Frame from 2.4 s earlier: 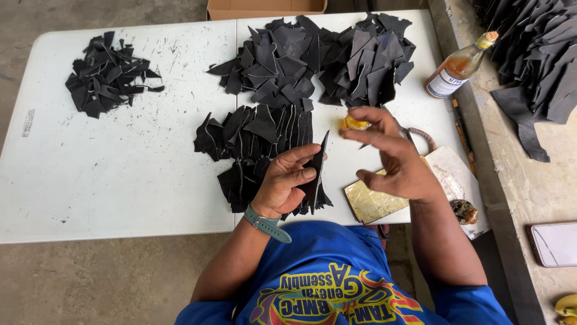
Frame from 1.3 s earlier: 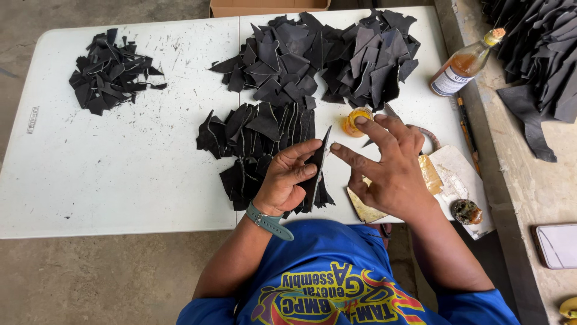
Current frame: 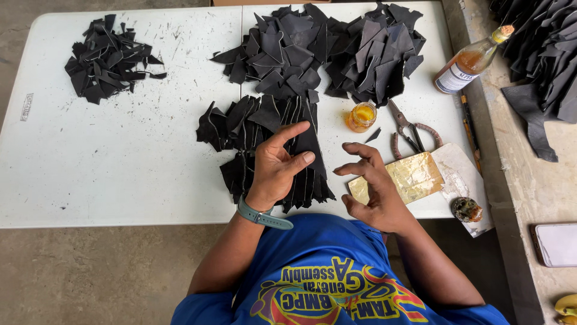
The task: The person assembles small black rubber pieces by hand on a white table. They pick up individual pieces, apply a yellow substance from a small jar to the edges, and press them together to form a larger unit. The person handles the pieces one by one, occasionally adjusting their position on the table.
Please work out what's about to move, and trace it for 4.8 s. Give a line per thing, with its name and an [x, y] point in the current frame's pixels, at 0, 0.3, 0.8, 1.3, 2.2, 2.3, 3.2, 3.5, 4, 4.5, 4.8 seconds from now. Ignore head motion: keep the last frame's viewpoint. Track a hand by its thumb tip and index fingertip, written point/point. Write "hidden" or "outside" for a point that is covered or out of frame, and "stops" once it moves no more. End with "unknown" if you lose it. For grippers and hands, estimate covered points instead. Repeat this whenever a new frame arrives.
black rubber piece: [307, 140] [274, 136] [235, 162] [228, 172] stops
black rubber piece: hidden hidden hidden hidden [365, 84] [371, 97] [328, 122] [323, 128] [338, 139] stops
left hand: [312, 154]/[307, 125] [269, 139]/[252, 112] [221, 168]/[221, 170] [212, 158]/[216, 151] [362, 81]/[357, 73] [362, 99]/[358, 85] [328, 147]/[334, 133] [324, 145]/[327, 131] [333, 149]/[338, 119] stops
right hand: [346, 202]/[336, 177] [351, 201]/[340, 184] [361, 179]/[361, 156] [414, 147]/[433, 122] [381, 139]/[418, 93] [380, 130]/[406, 84] [364, 134]/[362, 114] [373, 131]/[367, 109] [376, 171]/[370, 124] [365, 176]/[354, 145] [367, 179]/[351, 154]

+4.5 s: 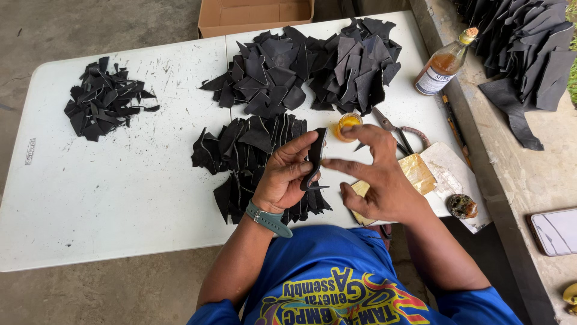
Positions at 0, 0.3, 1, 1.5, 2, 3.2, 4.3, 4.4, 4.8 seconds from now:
black rubber piece: [315, 158] [316, 158] [299, 151] [299, 141] [306, 143] [300, 134] stops
left hand: [310, 166]/[316, 135] [311, 166]/[317, 135] [293, 172]/[294, 142] [302, 167]/[296, 138] [304, 170]/[303, 132] [305, 170]/[303, 133] [302, 170]/[297, 130] [300, 169]/[295, 130] [307, 170]/[301, 133]
right hand: [345, 190]/[328, 162] [346, 193]/[325, 171] [353, 148]/[349, 126] [355, 166]/[343, 132] [340, 192]/[321, 152] [335, 200]/[321, 172] [331, 230]/[317, 208] [338, 232]/[324, 208] [337, 215]/[324, 184]

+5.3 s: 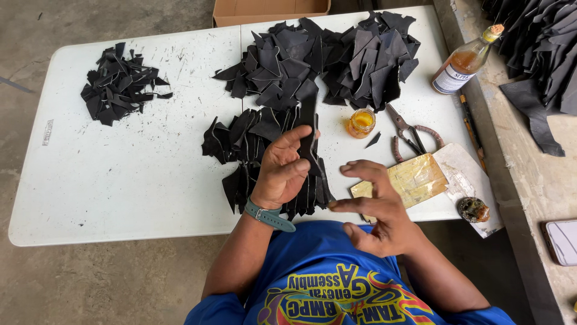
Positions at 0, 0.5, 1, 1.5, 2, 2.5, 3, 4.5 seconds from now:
black rubber piece: [308, 128] [316, 151] [323, 161] [320, 160] [321, 172] [314, 143] [264, 121] [269, 124]
left hand: [306, 162]/[307, 130] [312, 169]/[314, 136] [313, 177]/[323, 140] [311, 176]/[319, 140] [311, 188]/[324, 150] [313, 164]/[310, 120] [259, 130]/[251, 117] [362, 145]/[366, 118]
right hand: [346, 226]/[332, 206] [339, 201]/[327, 176] [347, 175]/[334, 150] [339, 208]/[323, 187] [354, 154]/[345, 125] [384, 160]/[411, 113] [395, 167]/[423, 119] [404, 146]/[425, 100]

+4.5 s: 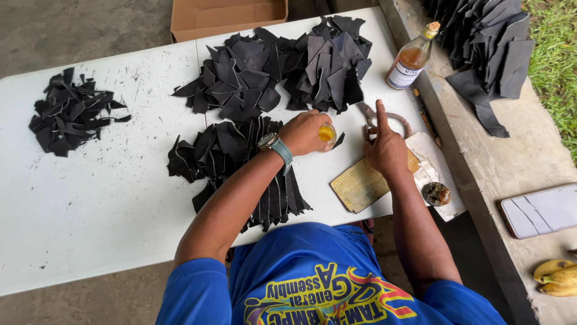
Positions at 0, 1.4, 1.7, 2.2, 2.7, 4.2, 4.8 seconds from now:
black rubber piece: hidden [303, 100] [313, 83] stops
small glass jar of yellow glue: [325, 136] [325, 139] [325, 139] [331, 132] [335, 165] [308, 176] [303, 178]
dark glue-crusted jar lid: [436, 194] [436, 194] [436, 194] [436, 190] [379, 150] [305, 160] [302, 165]
left hand: [330, 149]/[331, 122] [290, 106]/[289, 99] [319, 124]/[313, 94] [339, 150]/[323, 126] [338, 183]/[341, 150] [334, 185]/[320, 157] [329, 187]/[310, 159]
right hand: [370, 145]/[384, 100] [394, 146]/[416, 108] [421, 164]/[435, 124] [433, 202]/[439, 171] [377, 171]/[377, 140] [318, 173]/[312, 141] [310, 181]/[322, 155]

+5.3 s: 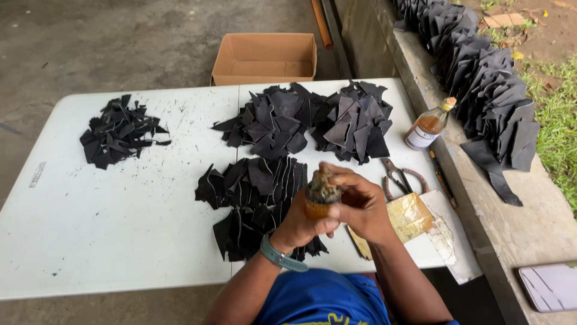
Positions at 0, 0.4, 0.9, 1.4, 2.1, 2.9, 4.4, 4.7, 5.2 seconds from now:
small glass jar of yellow glue: [319, 204] [315, 193] [340, 183] [399, 150] [403, 153] stops
dark glue-crusted jar lid: [323, 188] [319, 179] [346, 169] [410, 142] stops
left hand: [334, 223]/[341, 198] [329, 206]/[312, 183] [353, 196]/[336, 174] [372, 210]/[362, 183] [352, 167]/[360, 151] [305, 148]/[304, 122] [316, 160]/[305, 125] [302, 171]/[316, 140] [330, 186]/[344, 183]
right hand: [332, 211]/[331, 183] [329, 206]/[333, 180] [415, 230]/[501, 187] [400, 155]/[436, 131] [336, 214]/[331, 204] [325, 204]/[315, 174] [322, 193]/[314, 162] [371, 216]/[326, 180] [395, 218]/[328, 186]

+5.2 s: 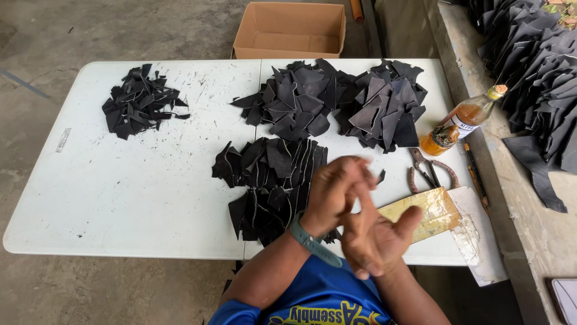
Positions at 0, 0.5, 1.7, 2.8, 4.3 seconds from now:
flat gold rectangular plate: [419, 216] [419, 216] [419, 216] [419, 216] [430, 195]
left hand: [352, 169]/[367, 167] [361, 178]/[371, 170] [384, 192]/[382, 195] [410, 255]/[417, 224] [379, 177]/[383, 178]
right hand: [421, 209]/[350, 169] [433, 217]/[360, 173] [442, 191]/[419, 210] [494, 217]/[459, 225] [398, 229]/[402, 212]

